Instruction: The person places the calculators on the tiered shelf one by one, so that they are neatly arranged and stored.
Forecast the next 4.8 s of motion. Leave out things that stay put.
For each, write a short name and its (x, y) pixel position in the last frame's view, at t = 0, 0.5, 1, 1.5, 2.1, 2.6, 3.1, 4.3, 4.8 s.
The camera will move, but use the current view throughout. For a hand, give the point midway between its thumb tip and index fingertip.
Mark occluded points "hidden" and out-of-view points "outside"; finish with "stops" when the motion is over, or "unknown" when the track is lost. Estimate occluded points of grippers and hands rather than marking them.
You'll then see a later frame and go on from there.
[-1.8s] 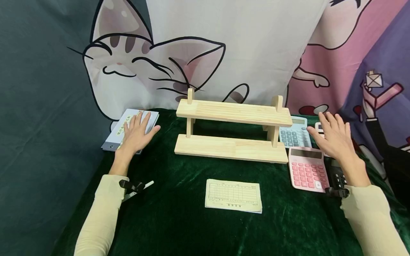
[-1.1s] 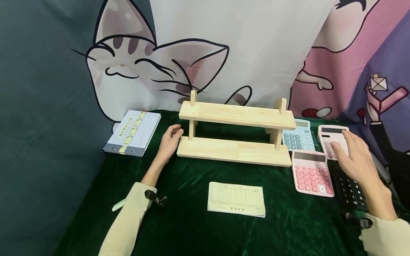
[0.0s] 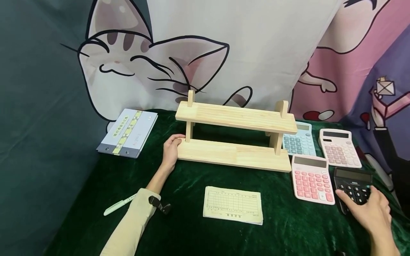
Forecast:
black calculator: (355, 190) (354, 190) (354, 190) (356, 186) (363, 176) (338, 148) (307, 121) (269, 119) (267, 119)
right hand: (361, 190) (361, 196) (359, 197) (362, 194) (369, 181) (344, 151) (310, 125) (270, 122) (266, 122)

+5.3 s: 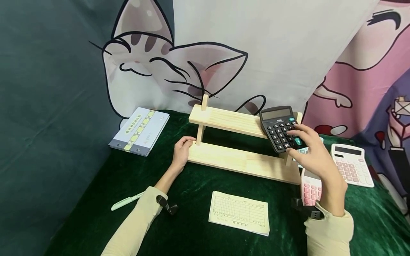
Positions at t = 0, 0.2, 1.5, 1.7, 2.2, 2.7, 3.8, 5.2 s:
pink calculator: (313, 191) (313, 191) (313, 191) (313, 191) (313, 191) (313, 191) (325, 202) (356, 202)
right hand: (289, 141) (286, 144) (279, 135) (289, 135) (332, 161) (341, 187) (316, 193) (352, 180)

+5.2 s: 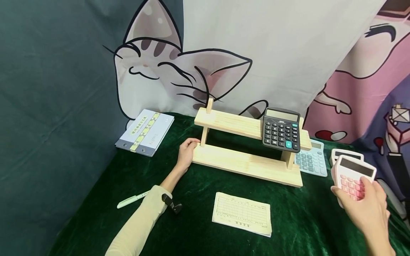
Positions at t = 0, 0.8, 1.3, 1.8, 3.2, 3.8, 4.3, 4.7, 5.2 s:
pink calculator: (354, 182) (317, 136) (248, 127) (226, 118) stops
right hand: (352, 183) (312, 141) (247, 133) (223, 123) (227, 130) (219, 129) (232, 128) (277, 126) (343, 150)

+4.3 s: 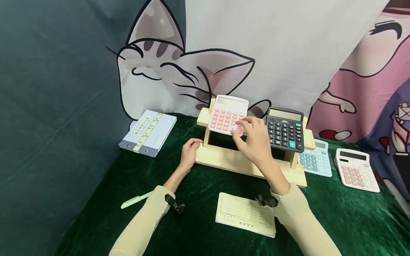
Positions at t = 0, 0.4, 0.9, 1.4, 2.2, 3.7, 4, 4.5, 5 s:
light blue calculator: (315, 159) (315, 159) (315, 159) (315, 159) (322, 155) (351, 139) (362, 131) (362, 124) (307, 136)
right hand: (235, 128) (280, 125) (348, 149) (328, 168) (312, 165) (341, 149) (349, 142) (338, 140) (280, 156)

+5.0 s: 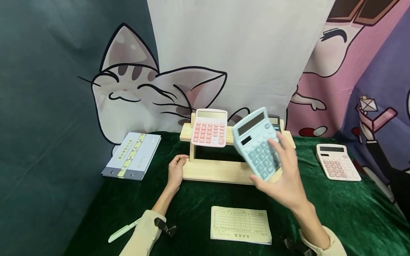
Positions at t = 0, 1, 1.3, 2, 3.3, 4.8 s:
light blue calculator: (259, 144) (210, 178) (211, 177) (210, 171) (207, 168) (205, 169)
right hand: (261, 160) (215, 188) (214, 186) (210, 182) (213, 179) (207, 184)

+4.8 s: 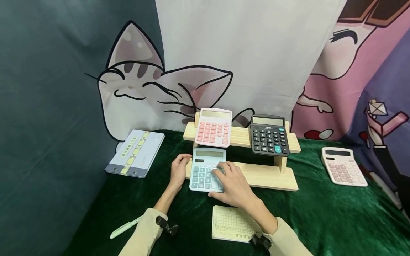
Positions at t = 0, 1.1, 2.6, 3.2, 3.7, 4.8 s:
white calculator with pale pink keys: (343, 166) (343, 166) (343, 166) (341, 164) (342, 165) (340, 153)
right hand: (209, 184) (208, 185) (351, 166) (347, 174) (347, 175) (344, 164)

